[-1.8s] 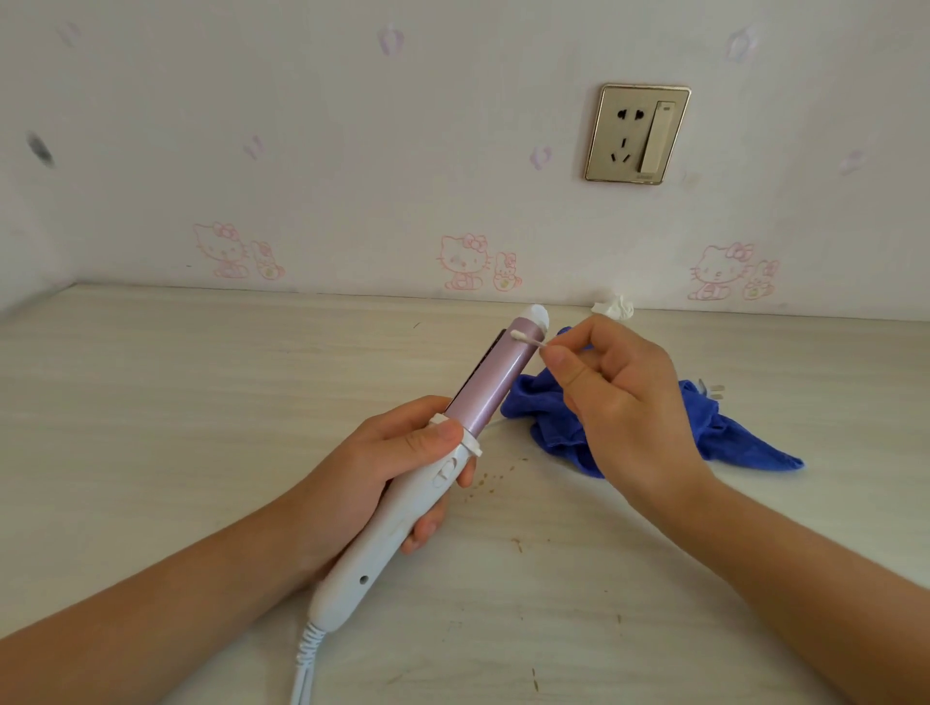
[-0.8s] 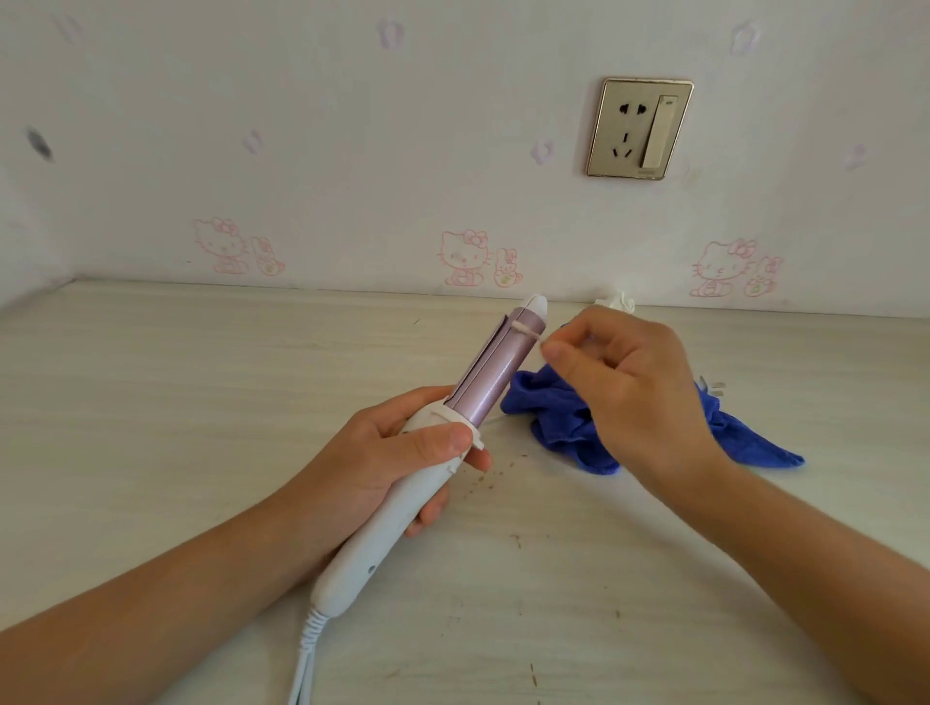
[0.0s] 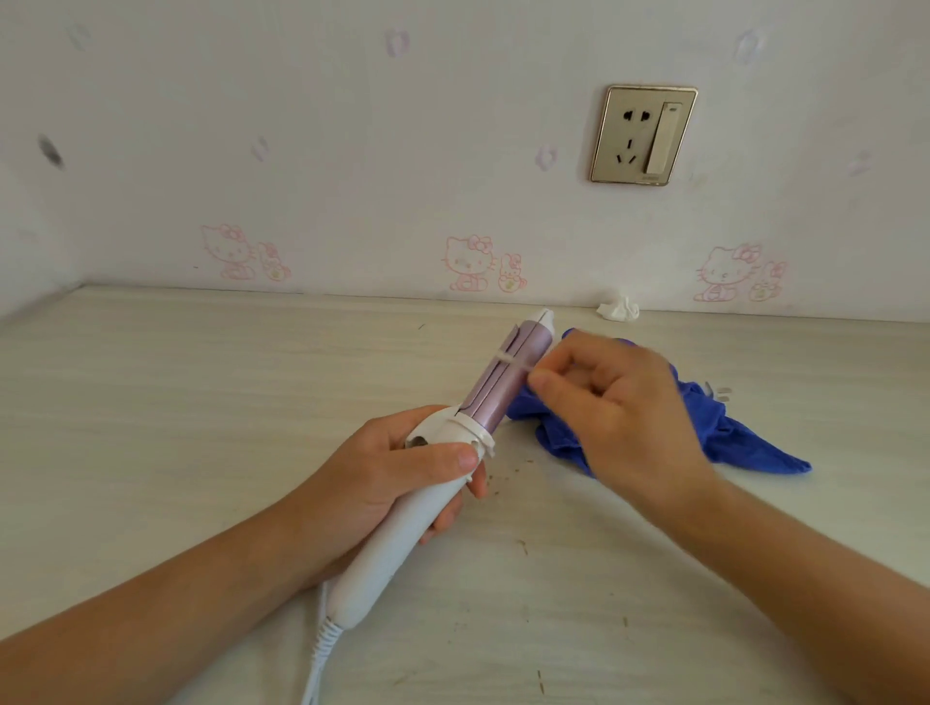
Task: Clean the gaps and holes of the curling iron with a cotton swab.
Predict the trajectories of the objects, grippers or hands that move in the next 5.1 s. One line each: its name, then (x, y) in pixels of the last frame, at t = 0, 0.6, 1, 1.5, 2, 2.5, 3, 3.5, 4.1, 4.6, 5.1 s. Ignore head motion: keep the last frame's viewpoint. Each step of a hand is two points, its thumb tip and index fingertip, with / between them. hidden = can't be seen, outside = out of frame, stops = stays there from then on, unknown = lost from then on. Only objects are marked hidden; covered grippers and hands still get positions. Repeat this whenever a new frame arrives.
white and pink curling iron with cord: (453, 439) (454, 432) (459, 433) (461, 430) (459, 430) (469, 429) stops
cotton swab: (523, 366) (536, 349) (533, 353) (499, 390) (571, 316) (546, 358) (557, 346) (533, 378) (507, 399) (523, 388) (523, 377)
left hand: (475, 457)/(492, 445) (467, 419)/(496, 425) (445, 395)/(484, 466) (465, 405)/(494, 416) (461, 431)/(494, 422) (479, 447)/(503, 420) (476, 425)/(482, 474) (483, 447)/(469, 477) (475, 437)/(467, 468) stops
right hand: (539, 375)/(543, 398) (550, 358)/(554, 383) (546, 365)/(549, 388) (516, 392)/(524, 418) (586, 327)/(588, 351) (552, 362)/(556, 388) (567, 350)/(560, 365) (539, 382)/(536, 399) (510, 415)/(514, 434) (530, 393)/(535, 414) (533, 391)/(533, 413)

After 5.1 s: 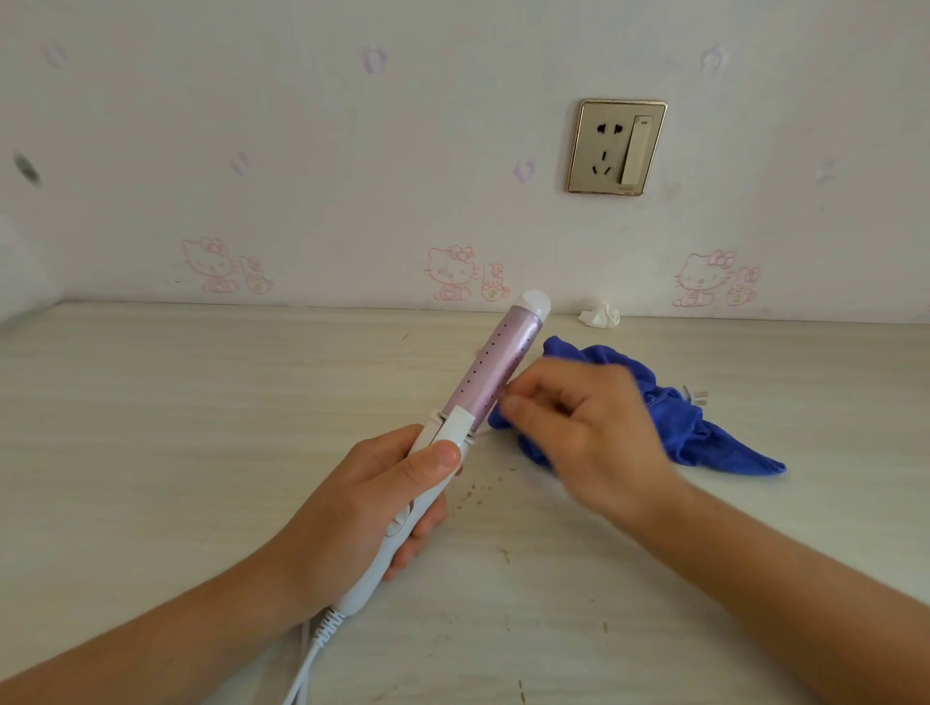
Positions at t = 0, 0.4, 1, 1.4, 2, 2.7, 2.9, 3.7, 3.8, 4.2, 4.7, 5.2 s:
white and pink curling iron with cord: (448, 436) (447, 433) (450, 435) (448, 433) (448, 433) (441, 434) (433, 431) (445, 433) (439, 431) (436, 427) (393, 399) (386, 394)
cotton swab: (503, 387) (538, 349) (548, 340) (494, 404) (504, 383) (538, 345) (474, 418) (540, 342) (526, 354) (496, 385) (524, 352) (499, 384)
left hand: (453, 452)/(451, 481) (449, 444)/(451, 475) (452, 447)/(450, 482) (447, 442)/(448, 482) (444, 441)/(455, 482) (433, 435)/(457, 481) (427, 431)/(451, 478) (436, 435)/(457, 481) (429, 429)/(455, 479) (426, 430)/(456, 474) (363, 365)/(426, 414) (364, 354)/(435, 410)
right hand: (513, 401)/(512, 423) (554, 358)/(548, 376) (564, 346)/(555, 362) (508, 405)/(502, 424) (524, 385)/(510, 401) (565, 349)/(538, 348) (501, 416)/(483, 422) (570, 345)/(539, 341) (549, 363)/(521, 356) (520, 389)/(493, 387) (550, 362)/(528, 362) (524, 389)/(503, 393)

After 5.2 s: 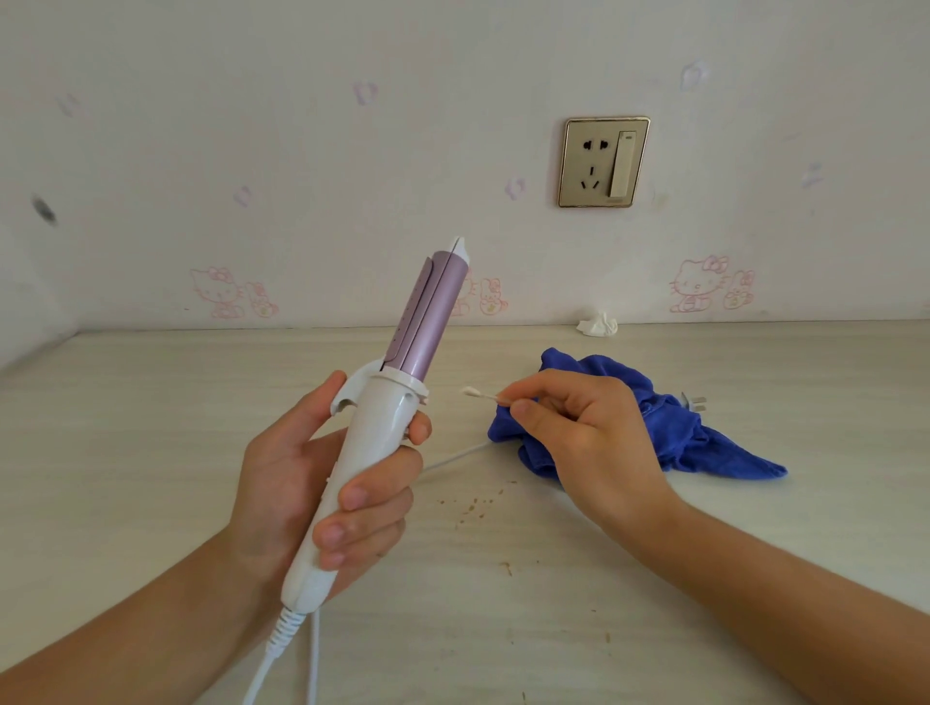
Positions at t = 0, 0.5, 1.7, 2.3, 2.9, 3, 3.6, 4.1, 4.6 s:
white and pink curling iron with cord: (384, 414) (378, 408) (424, 433) (426, 442) (422, 446) (430, 448) (449, 442) (445, 442) (441, 441)
cotton swab: (496, 398) (496, 399) (532, 342) (473, 418) (469, 421) (497, 397) (535, 353) (520, 371) (492, 405)
left hand: (362, 376)/(431, 428) (356, 361)/(409, 450) (396, 400)/(451, 468) (414, 422)/(445, 466) (400, 415)/(460, 485) (410, 417)/(461, 489) (454, 446)/(455, 477) (459, 461)/(451, 473) (453, 460)/(446, 472)
right hand: (521, 402)/(500, 408) (522, 400)/(502, 406) (559, 355)/(538, 347) (492, 426)/(474, 424) (490, 430)/(471, 428) (517, 396)/(493, 394) (550, 359)/(531, 359) (529, 380)/(516, 389) (505, 409)/(493, 419)

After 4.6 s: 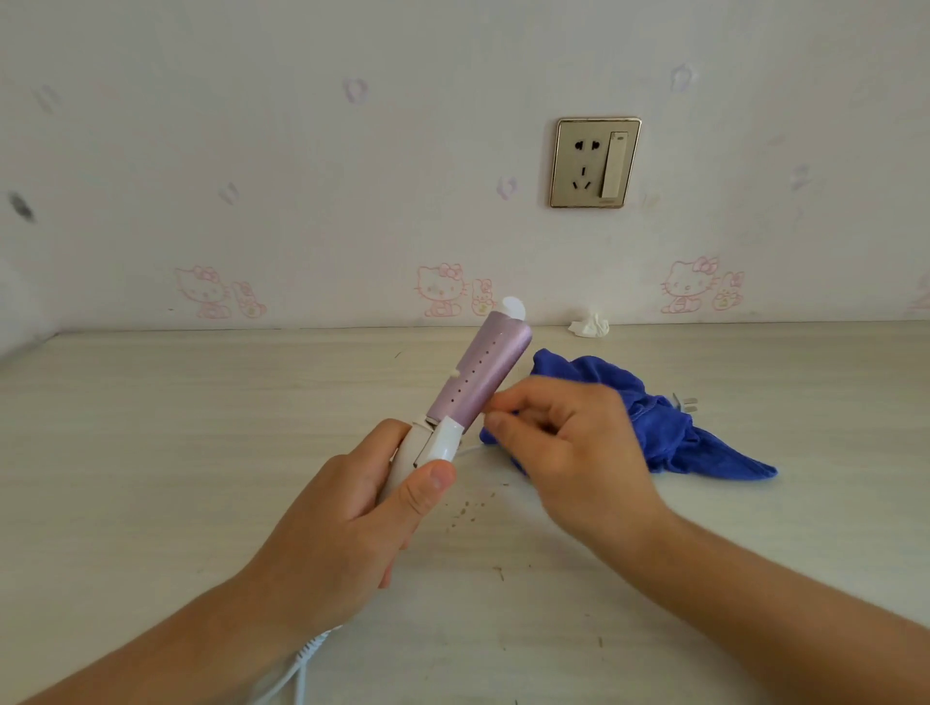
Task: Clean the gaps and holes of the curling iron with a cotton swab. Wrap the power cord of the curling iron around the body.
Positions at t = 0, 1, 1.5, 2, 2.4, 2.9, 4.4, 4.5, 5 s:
white and pink curling iron with cord: (432, 445) (437, 447) (434, 447) (414, 450) (413, 448) (416, 451) (453, 559) (460, 551) (452, 280)
cotton swab: (484, 407) (521, 363) (513, 375) (469, 424) (471, 422) (494, 394) (799, 666) stops
left hand: (444, 464)/(437, 475) (430, 447)/(444, 486) (430, 445)/(440, 487) (401, 422)/(450, 486) (396, 420)/(452, 487) (398, 416)/(457, 487) (454, 578)/(425, 613) (470, 575)/(450, 600) (474, 310)/(474, 336)
right hand: (497, 411)/(485, 421) (537, 362)/(521, 369) (523, 380)/(509, 389) (483, 430)/(471, 438) (484, 426)/(472, 434) (510, 396)/(496, 406) (745, 638)/(707, 509) (729, 611)/(696, 506) outside/(150, 681)

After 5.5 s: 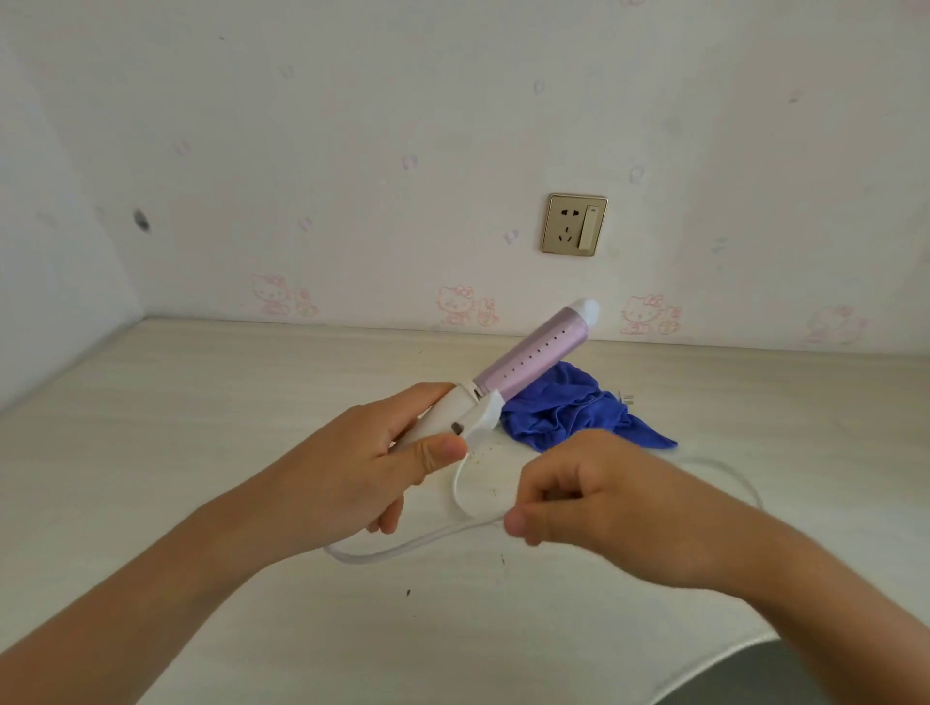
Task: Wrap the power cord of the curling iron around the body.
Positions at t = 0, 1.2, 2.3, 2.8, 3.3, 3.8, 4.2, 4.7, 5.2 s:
white and pink curling iron with cord: (462, 411) (472, 375) (431, 461) (426, 415) (410, 399) (421, 461) (431, 353) (398, 342) (422, 373)
left hand: (466, 435)/(481, 402) (448, 416)/(476, 388) (369, 476)/(395, 476) (368, 447)/(380, 436) (355, 443)/(397, 413) (353, 477)/(399, 466) (383, 392)/(414, 385) (357, 371)/(362, 369) (363, 410)/(372, 420)
right hand: (497, 520)/(532, 543) (464, 474)/(508, 498) (502, 401)/(511, 407) (446, 499)/(504, 511) (449, 481)/(494, 512) (480, 392)/(494, 404) (473, 394)/(494, 432) (494, 346)/(525, 368) (439, 455)/(492, 469)

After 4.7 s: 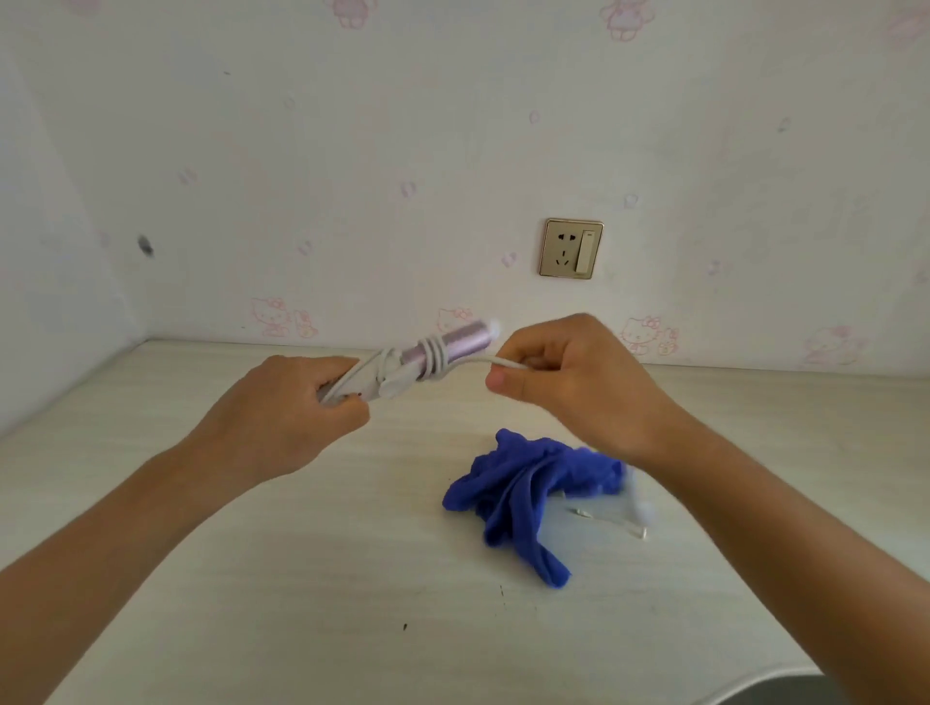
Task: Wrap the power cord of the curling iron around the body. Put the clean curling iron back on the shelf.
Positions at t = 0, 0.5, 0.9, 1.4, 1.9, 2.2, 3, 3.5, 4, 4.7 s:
white and pink curling iron with cord: (395, 371) (419, 403) (491, 575) (541, 494) (642, 561) (637, 562) (673, 547) (694, 537) outside hidden
left hand: (353, 400)/(359, 397) (359, 441)/(368, 451) (414, 585)/(417, 605) (541, 571)/(552, 555) (458, 647)/(436, 554) (475, 675)/(442, 560) outside/(469, 612) (551, 702)/(478, 608) outside/(817, 525) unknown
right hand: (491, 376)/(522, 398) (436, 485)/(489, 500) (519, 514)/(534, 526) (498, 527)/(508, 510) (632, 598)/(628, 550) (627, 592)/(627, 557) unknown

